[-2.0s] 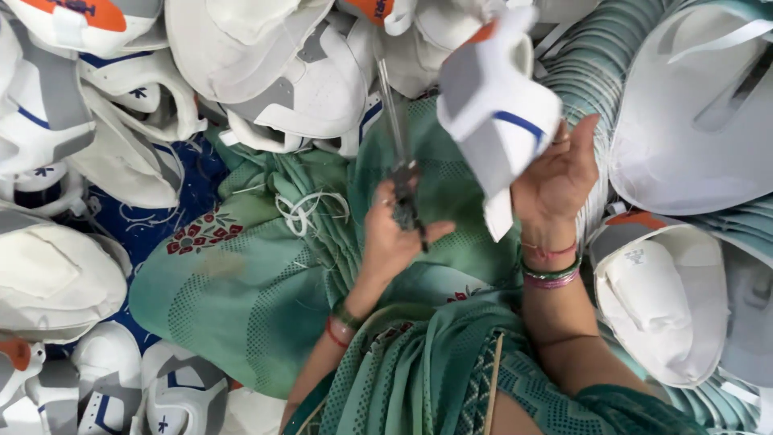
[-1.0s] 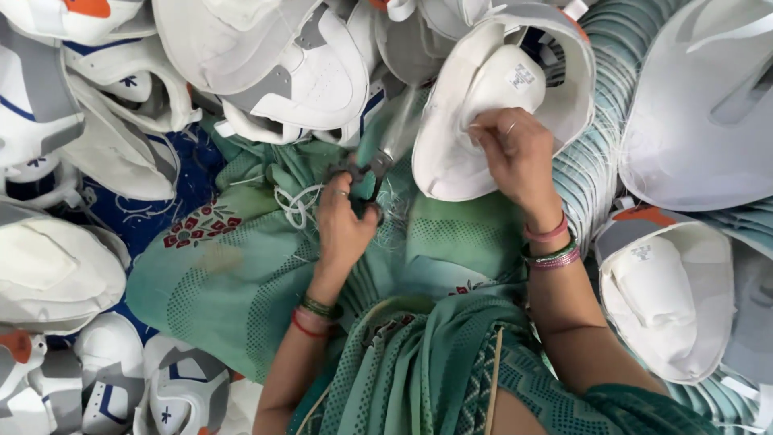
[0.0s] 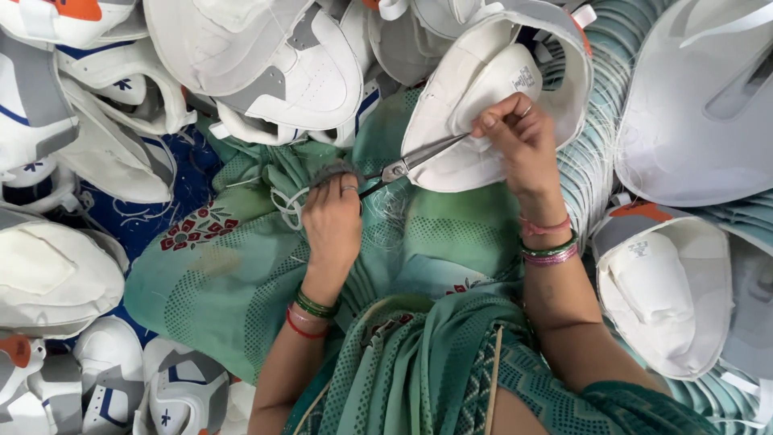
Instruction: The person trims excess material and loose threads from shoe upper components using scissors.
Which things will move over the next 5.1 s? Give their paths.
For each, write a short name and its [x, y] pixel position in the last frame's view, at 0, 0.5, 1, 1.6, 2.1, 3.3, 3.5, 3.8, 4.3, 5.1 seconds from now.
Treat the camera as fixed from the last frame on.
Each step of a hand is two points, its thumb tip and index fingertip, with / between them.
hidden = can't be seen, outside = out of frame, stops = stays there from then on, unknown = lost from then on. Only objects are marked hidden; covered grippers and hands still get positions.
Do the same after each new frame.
large metal scissors: [394, 170] [390, 167] [382, 180] [391, 182] [396, 177] [75, 181] [47, 205] [184, 190] [320, 220] [337, 217]
white and grey shoe upper: [495, 97] [490, 94] [492, 93] [494, 95] [494, 95] [268, 50] [220, 109] [296, 116] [478, 21] [505, 29]
left hand: [349, 193]/[348, 178] [348, 195]/[346, 180] [354, 222]/[344, 200] [350, 218]/[345, 192] [351, 200]/[350, 184] [231, 154]/[207, 163] [210, 191]/[175, 181] [292, 195]/[272, 185] [294, 261]/[269, 236] [288, 257]/[278, 237]
right hand: [485, 116]/[489, 120] [510, 129]/[514, 136] [471, 145]/[470, 140] [480, 129]/[480, 125] [483, 128]/[485, 128] [402, 219]/[388, 180] [398, 203]/[376, 133] [413, 114]/[358, 95] [512, 122]/[545, 36] [510, 147]/[597, 47]

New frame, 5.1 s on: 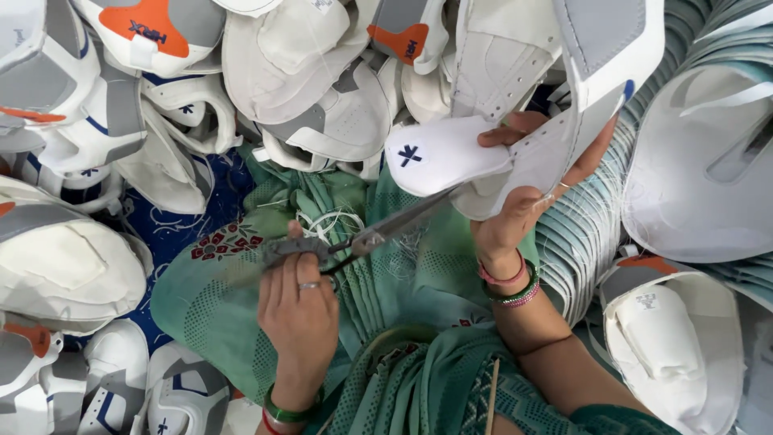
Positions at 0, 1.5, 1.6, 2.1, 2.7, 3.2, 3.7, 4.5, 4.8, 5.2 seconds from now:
large metal scissors: [365, 242] [403, 270] [393, 251] [398, 246] [293, 229] [270, 228] [301, 230] [345, 232] [357, 210] [345, 214]
white and grey shoe upper: [537, 103] [446, 113] [466, 100] [456, 109] [461, 118] [370, 242] hidden hidden hidden hidden
left hand: [315, 273]/[310, 253] [398, 299]/[396, 261] [371, 288]/[364, 256] [351, 282]/[349, 256] [327, 285]/[345, 253] [323, 266]/[304, 260] outside [372, 302]/[359, 254] [371, 270]/[365, 242] [362, 269]/[357, 253]
right hand: [535, 197]/[613, 126] [546, 131]/[516, 82] [560, 131]/[532, 82] [559, 152]/[538, 82] [509, 171]/[486, 123] [422, 198]/[410, 178] [360, 170]/[350, 159] [489, 181]/[467, 193] [487, 190]/[456, 196] [491, 186]/[460, 194]

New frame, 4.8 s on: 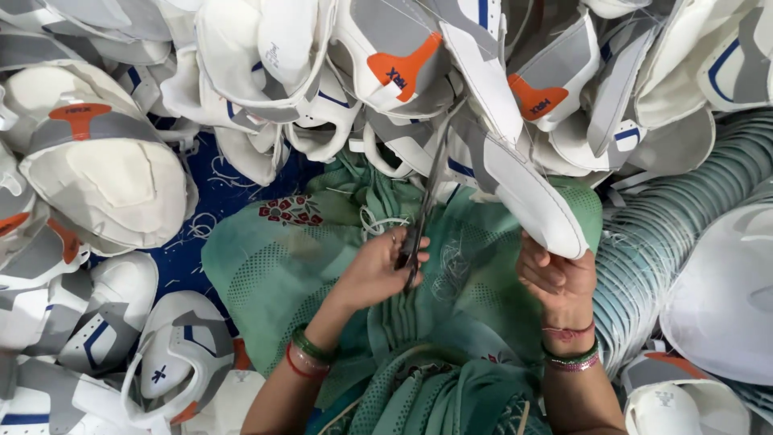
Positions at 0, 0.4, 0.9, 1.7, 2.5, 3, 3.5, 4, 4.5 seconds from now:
large metal scissors: [422, 217] [408, 218] [384, 233] [520, 273] [462, 244] [483, 255] [491, 253] [506, 250] [481, 236]
white and grey shoe upper: [513, 181] [516, 176] [594, 202] [662, 214] [572, 218] [558, 220] stops
left hand: [418, 277]/[419, 249] [408, 274]/[408, 257] [396, 281]/[400, 267] [484, 314]/[499, 298] [425, 268]/[430, 235] [436, 258]/[447, 234] [442, 262]/[453, 241] [456, 249]/[464, 237] [458, 268]/[461, 241]
right hand: [561, 236]/[530, 233] [565, 234]/[532, 232] [629, 262]/[634, 253] [757, 304]/outside [582, 275]/[588, 261] [574, 258]/[580, 259] [612, 264]/[624, 245] [596, 261]/[601, 260] [536, 247]/[560, 217]

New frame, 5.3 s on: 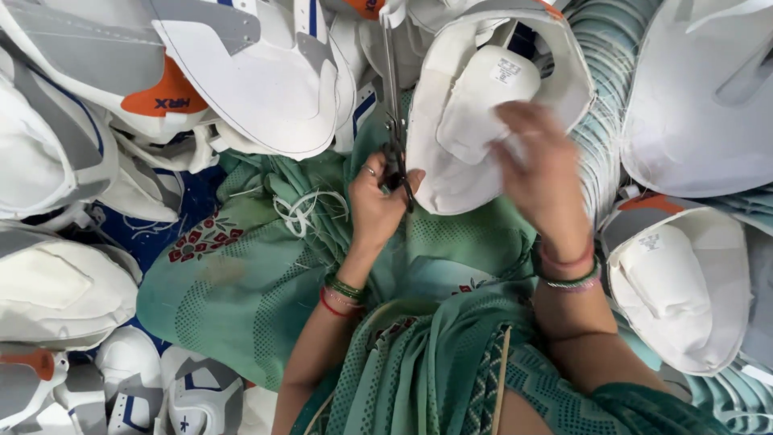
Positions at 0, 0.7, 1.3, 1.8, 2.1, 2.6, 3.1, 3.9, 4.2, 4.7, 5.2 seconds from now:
large metal scissors: [395, 127] [384, 174] [396, 181] [402, 185] [383, 185] [399, 184] [386, 153] [384, 119] [380, 121] [387, 132] [421, 190]
left hand: [420, 173]/[402, 161] [344, 201]/[340, 176] [357, 210]/[351, 185] [359, 211]/[359, 196] [345, 224]/[341, 197] [356, 216]/[355, 203] [339, 181]/[336, 168] [402, 166]/[393, 155] [405, 168]/[394, 160] [409, 175]/[398, 168] [410, 231]/[409, 222]
right hand: [495, 145]/[500, 118] [466, 131]/[468, 129] [471, 112]/[474, 117] [482, 88]/[484, 94] [483, 83]/[482, 91] [478, 88]/[478, 95] [474, 93]/[474, 100] [455, 114]/[450, 87] [467, 98]/[467, 90] [469, 97]/[466, 85] [475, 95]/[474, 96]

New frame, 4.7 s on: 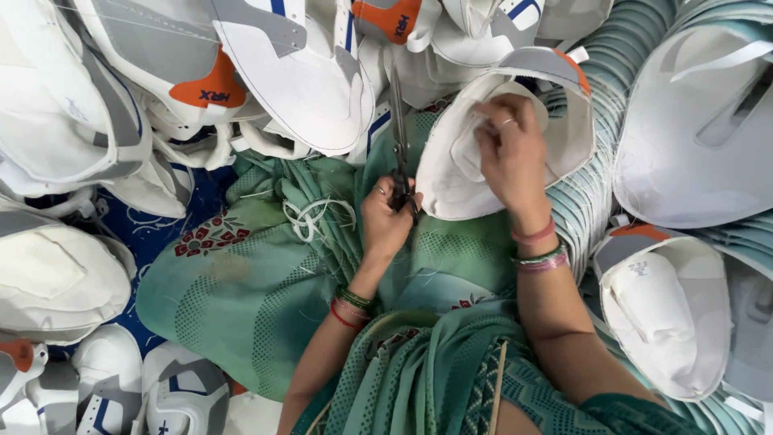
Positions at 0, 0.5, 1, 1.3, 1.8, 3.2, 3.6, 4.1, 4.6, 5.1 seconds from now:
large metal scissors: [401, 151] [431, 209] [410, 188] [406, 173] [393, 173] [436, 194] [400, 151] [396, 127] [377, 177] [354, 199]
white and grey shoe upper: [505, 133] [506, 137] [503, 133] [498, 136] [502, 134] [497, 131] [508, 137] [540, 113] [565, 38] [555, 42]
left hand: [419, 194]/[409, 186] [417, 247]/[417, 238] [378, 229]/[373, 210] [361, 197]/[360, 185] [372, 214]/[365, 197] [424, 251]/[428, 238] [431, 197]/[408, 184] [458, 180]/[439, 168] [389, 217]/[381, 203] [356, 241]/[348, 220]
right hand: [485, 124]/[484, 113] [491, 123]/[490, 124] [491, 123]/[489, 124] [486, 125]/[487, 125] [489, 134]/[484, 138] [478, 125]/[481, 122] [499, 171]/[489, 200] [581, 171]/[550, 140] [521, 131]/[535, 55] [515, 122]/[527, 47]

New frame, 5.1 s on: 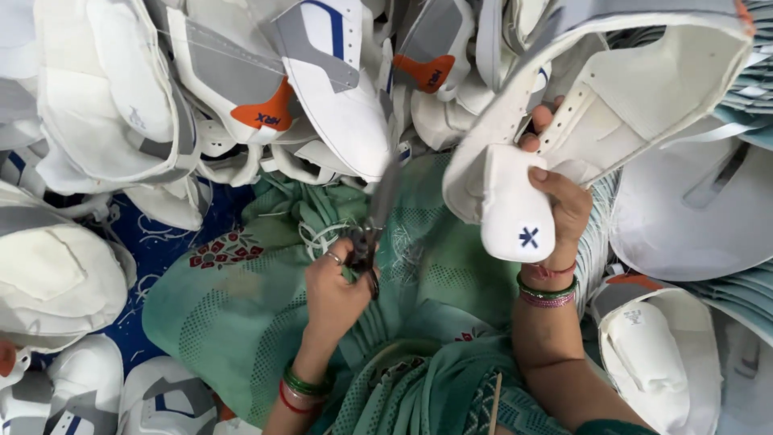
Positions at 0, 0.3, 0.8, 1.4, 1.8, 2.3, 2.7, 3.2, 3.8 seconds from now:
large metal scissors: [373, 227] [434, 233] [428, 242] [386, 234] [416, 234] [447, 270] [446, 274] [444, 263] [341, 228]
white and grey shoe upper: [574, 115] [561, 121] [562, 128] [540, 126] [511, 137] [545, 131] [531, 131] [530, 133] [464, 152]
left hand: [370, 267]/[365, 246] [416, 297]/[408, 261] [417, 295]/[407, 282] [412, 286]/[405, 259] [433, 291]/[429, 261] [428, 333]/[441, 286] [433, 336]/[442, 312] [434, 332]/[449, 299] [397, 296]/[383, 252]
right hand: [533, 175]/[548, 115] [526, 191]/[524, 190] [524, 195]/[522, 140] [564, 195]/[540, 136] [550, 198]/[544, 167] [524, 195]/[550, 150] [512, 204]/[540, 156] [498, 218]/[523, 174] [458, 233]/[473, 212]

